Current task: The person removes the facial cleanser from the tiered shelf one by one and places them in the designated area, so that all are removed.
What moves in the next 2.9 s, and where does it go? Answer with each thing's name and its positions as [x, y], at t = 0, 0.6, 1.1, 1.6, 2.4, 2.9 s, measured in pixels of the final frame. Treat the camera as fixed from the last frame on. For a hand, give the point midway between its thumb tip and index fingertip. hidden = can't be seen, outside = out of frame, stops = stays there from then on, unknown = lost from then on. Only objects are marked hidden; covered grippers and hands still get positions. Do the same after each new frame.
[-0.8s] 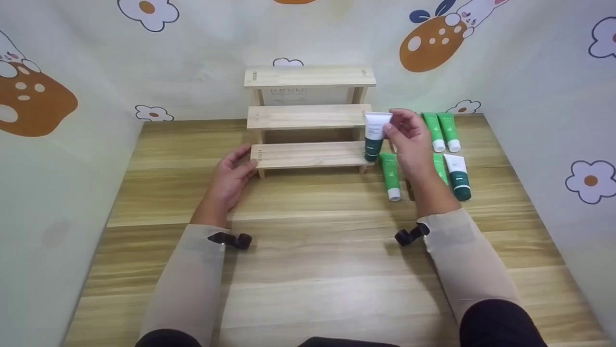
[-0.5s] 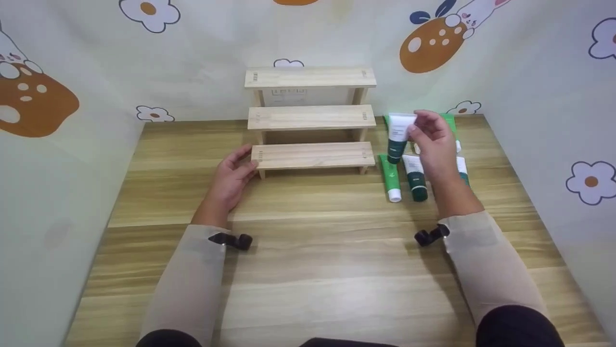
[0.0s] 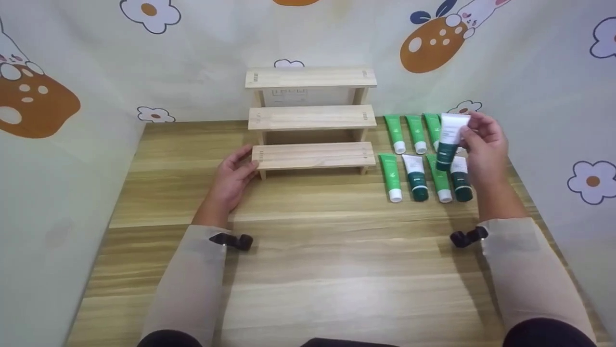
white and dark green cleanser tube: [449, 141] [482, 159] [477, 172] stops
right hand: [463, 123] [490, 137] [481, 147] [482, 154] [442, 128] [407, 117]

